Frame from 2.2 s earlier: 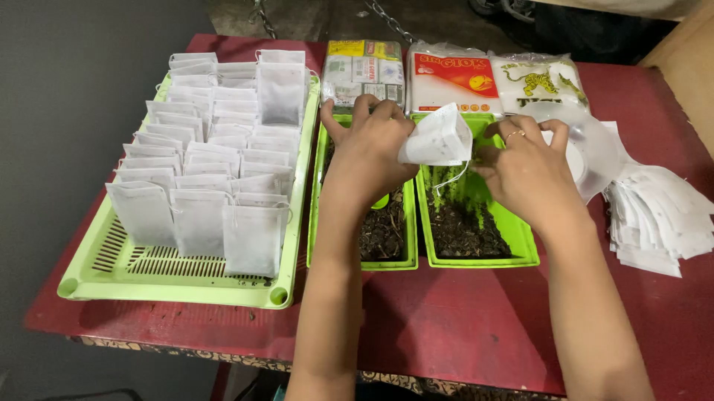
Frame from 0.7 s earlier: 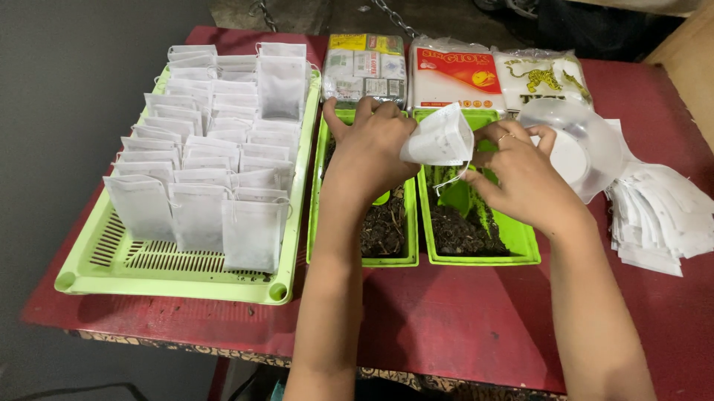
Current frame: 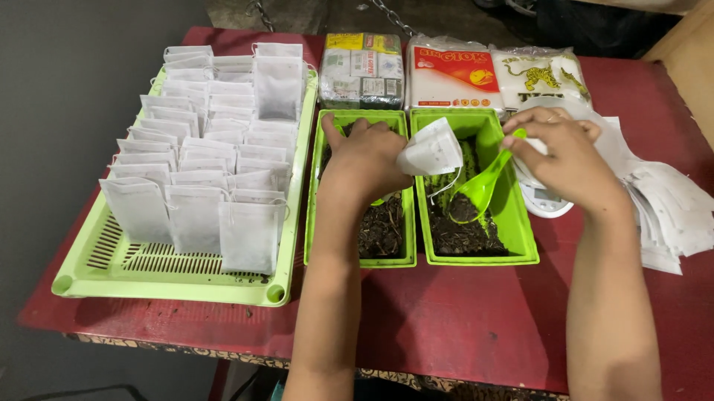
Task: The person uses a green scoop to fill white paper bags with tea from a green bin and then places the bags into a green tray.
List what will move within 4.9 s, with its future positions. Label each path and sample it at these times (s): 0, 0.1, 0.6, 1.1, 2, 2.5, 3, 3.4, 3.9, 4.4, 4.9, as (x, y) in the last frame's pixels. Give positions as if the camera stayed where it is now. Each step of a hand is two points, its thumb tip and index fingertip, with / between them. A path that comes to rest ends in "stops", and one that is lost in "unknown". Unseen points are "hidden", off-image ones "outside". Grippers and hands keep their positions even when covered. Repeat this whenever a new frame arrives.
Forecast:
white paper tea bag: (432, 151) (430, 154) (446, 168) (455, 162) (429, 145) (431, 146) (434, 146) (433, 147) (435, 154) (451, 162) (439, 151)
green plastic scoop: (484, 184) (491, 176) (525, 139) (521, 131) (484, 181) (485, 184) (470, 181) (467, 195) (505, 149) (532, 118) (539, 126)
left hand: (401, 169)/(403, 170) (397, 171)/(403, 173) (419, 198)/(410, 183) (454, 198)/(430, 181) (422, 178)/(397, 172) (426, 179)/(400, 173) (428, 182)/(403, 173) (428, 182)/(403, 178) (417, 189)/(404, 178) (446, 193)/(421, 187) (430, 179)/(411, 176)
right hand: (507, 143)/(498, 143) (522, 129)/(516, 137) (597, 90)/(584, 104) (588, 125)/(568, 114) (496, 152)/(498, 153) (493, 157)/(499, 163) (475, 159)/(485, 166) (473, 167)/(481, 172) (548, 114)/(541, 116) (617, 95)/(592, 97) (613, 87)/(599, 88)

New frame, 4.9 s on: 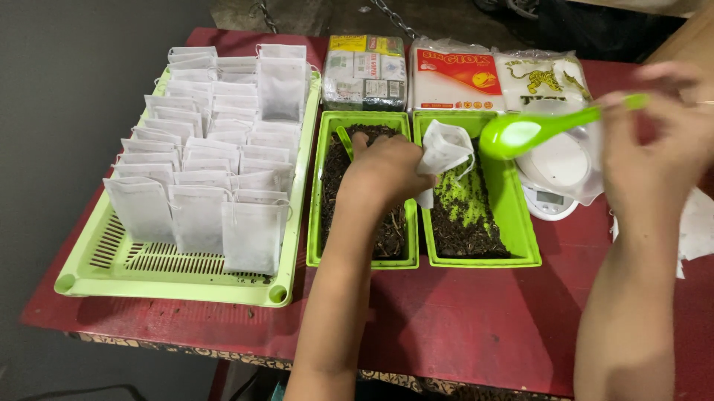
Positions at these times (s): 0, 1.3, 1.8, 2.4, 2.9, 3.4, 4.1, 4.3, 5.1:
white paper tea bag: (442, 153) (471, 148) (476, 146) (492, 132) (513, 121) (515, 109) (505, 112) (502, 110) (514, 124)
green plastic scoop: (541, 128) (481, 215) stops
left hand: (433, 181)/(414, 177) (462, 182)/(445, 174) (449, 164)/(458, 157) (466, 175)/(462, 156) (465, 177)/(447, 158) (472, 162)/(445, 158) (482, 168)/(458, 149) (480, 161)/(468, 139) (483, 172)/(456, 156)
right hand: (616, 90)/(602, 91) (474, 169)/(475, 159) (489, 154)/(486, 148) (519, 137)/(513, 119) (485, 165)/(499, 149) (493, 155)/(506, 162) (495, 159)/(491, 151) (494, 155)/(493, 139) (501, 156)/(511, 149)

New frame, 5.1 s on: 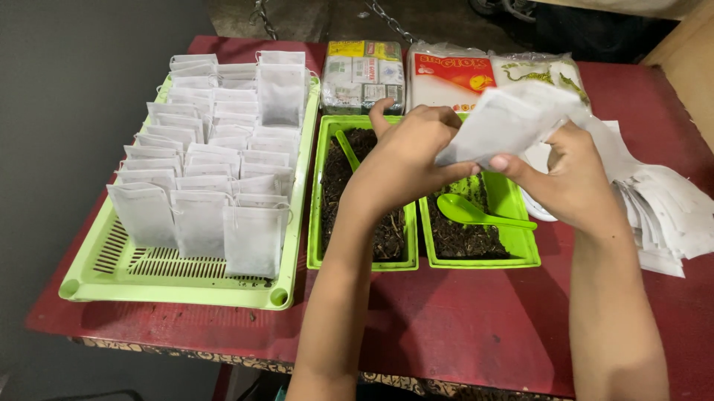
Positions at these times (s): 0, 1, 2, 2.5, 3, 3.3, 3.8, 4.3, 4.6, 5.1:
white paper tea bag: (508, 125) (511, 136) (507, 151) (504, 162) (480, 167) (488, 156) (478, 165) (475, 169) (474, 178) (476, 164)
left hand: (478, 173)/(452, 157) (489, 148)/(488, 149) (477, 186)/(467, 160) (496, 149)/(489, 145) (476, 142)/(476, 139) (485, 146)/(465, 110) (477, 141)/(478, 145) (472, 147)/(474, 145) (491, 163)/(473, 156) (507, 180)/(487, 140)
right hand: (495, 157)/(505, 150) (500, 144)/(514, 109) (520, 144)/(518, 141) (486, 153)/(500, 153) (503, 146)/(489, 132) (504, 140)/(512, 130) (490, 149)/(507, 140) (494, 146)/(499, 141) (489, 150)/(491, 143) (506, 141)/(508, 133)

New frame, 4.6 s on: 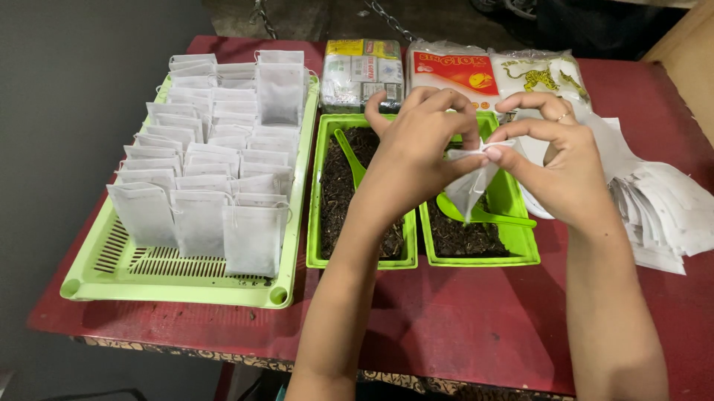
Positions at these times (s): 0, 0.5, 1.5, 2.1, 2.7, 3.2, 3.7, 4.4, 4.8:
white paper tea bag: (472, 176) (474, 162) (468, 140) (472, 145) (472, 148) (476, 153) (449, 158) (459, 152) (455, 146)
green plastic scoop: (480, 215) (480, 215) (480, 215) (475, 186) (453, 183) (472, 189) (501, 172) (534, 121) (526, 108)
left hand: (489, 160)/(471, 154) (504, 178)/(485, 138) (429, 178)/(417, 164) (432, 181)/(419, 172) (434, 184)/(422, 170) (439, 190)/(425, 173) (408, 186)/(403, 184) (435, 184)/(421, 178) (448, 181)/(428, 164)
right hand: (487, 148)/(489, 141) (504, 139)/(505, 131) (502, 226)/(504, 216) (501, 175)/(509, 170) (493, 178)/(480, 153) (500, 178)/(496, 167) (531, 149)/(526, 152) (599, 102)/(590, 108) (596, 114)/(593, 104)

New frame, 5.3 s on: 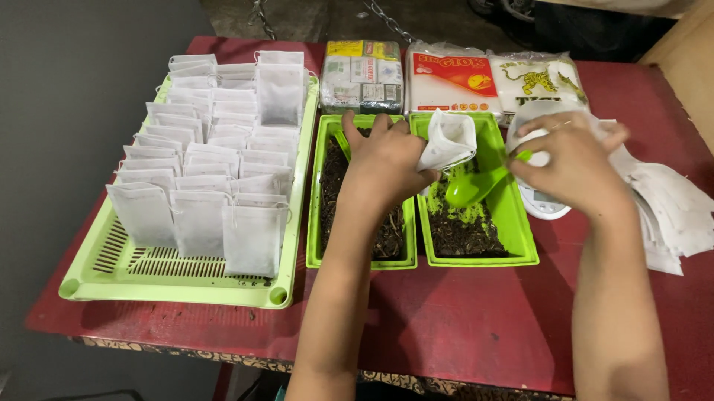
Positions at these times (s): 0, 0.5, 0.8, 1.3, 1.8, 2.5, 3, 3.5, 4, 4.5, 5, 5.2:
white paper tea bag: (447, 143) (451, 144) (468, 150) (485, 153) (494, 132) (516, 106) (501, 117) (498, 128) (500, 132) (482, 126) (489, 115) (514, 108)
green plastic scoop: (483, 182) (474, 215) stops
left hand: (436, 178)/(413, 161) (440, 179)/(413, 169) (458, 181)/(431, 168) (472, 209)/(461, 167) (476, 182)/(480, 140) (459, 148)/(445, 165) (480, 169)/(450, 158) (481, 162)/(453, 158) (482, 140)/(466, 146) (450, 124)/(443, 127) (453, 122)/(449, 124) (472, 110)/(471, 115)
right hand: (509, 165)/(511, 166) (515, 177)/(515, 183) (478, 180)/(481, 160) (518, 142)/(515, 132) (489, 166)/(491, 136) (498, 156)/(559, 167) (498, 151)/(493, 131) (490, 148)/(494, 150) (496, 142)/(495, 140) (495, 130)/(507, 128) (511, 119)/(518, 115) (538, 111)/(545, 102)

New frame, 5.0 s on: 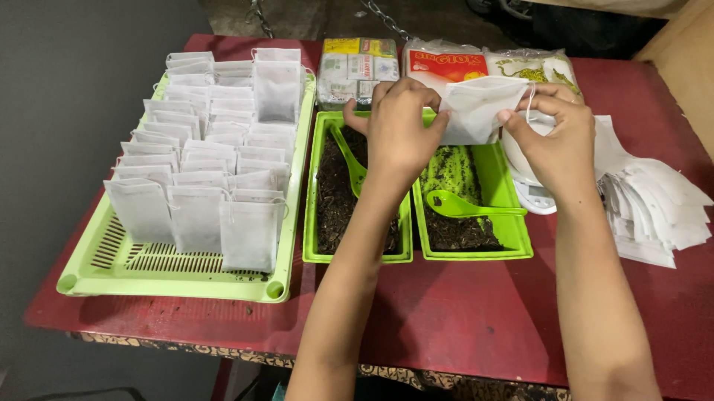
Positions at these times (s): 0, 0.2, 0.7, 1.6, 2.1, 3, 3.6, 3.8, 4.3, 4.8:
white paper tea bag: (482, 109) (506, 102) (591, 96) (575, 109) (576, 107) (579, 112) (567, 99) (530, 88) (333, 75) (268, 93)
left hand: (447, 116)/(443, 118) (465, 104)/(464, 109) (554, 90)/(558, 100) (554, 89)/(545, 83) (563, 76)/(548, 82) (562, 99)/(558, 101) (532, 91)/(534, 93) (495, 82)/(494, 81) (300, 68)/(303, 67) (232, 91)/(234, 97)
right hand: (504, 113)/(511, 109) (530, 105)/(537, 96) (601, 111)/(611, 108) (625, 123)/(627, 116) (633, 106)/(611, 109) (605, 118)/(608, 112) (597, 103)/(603, 104) (560, 93)/(564, 92) (355, 76)/(361, 71) (291, 97)/(299, 101)

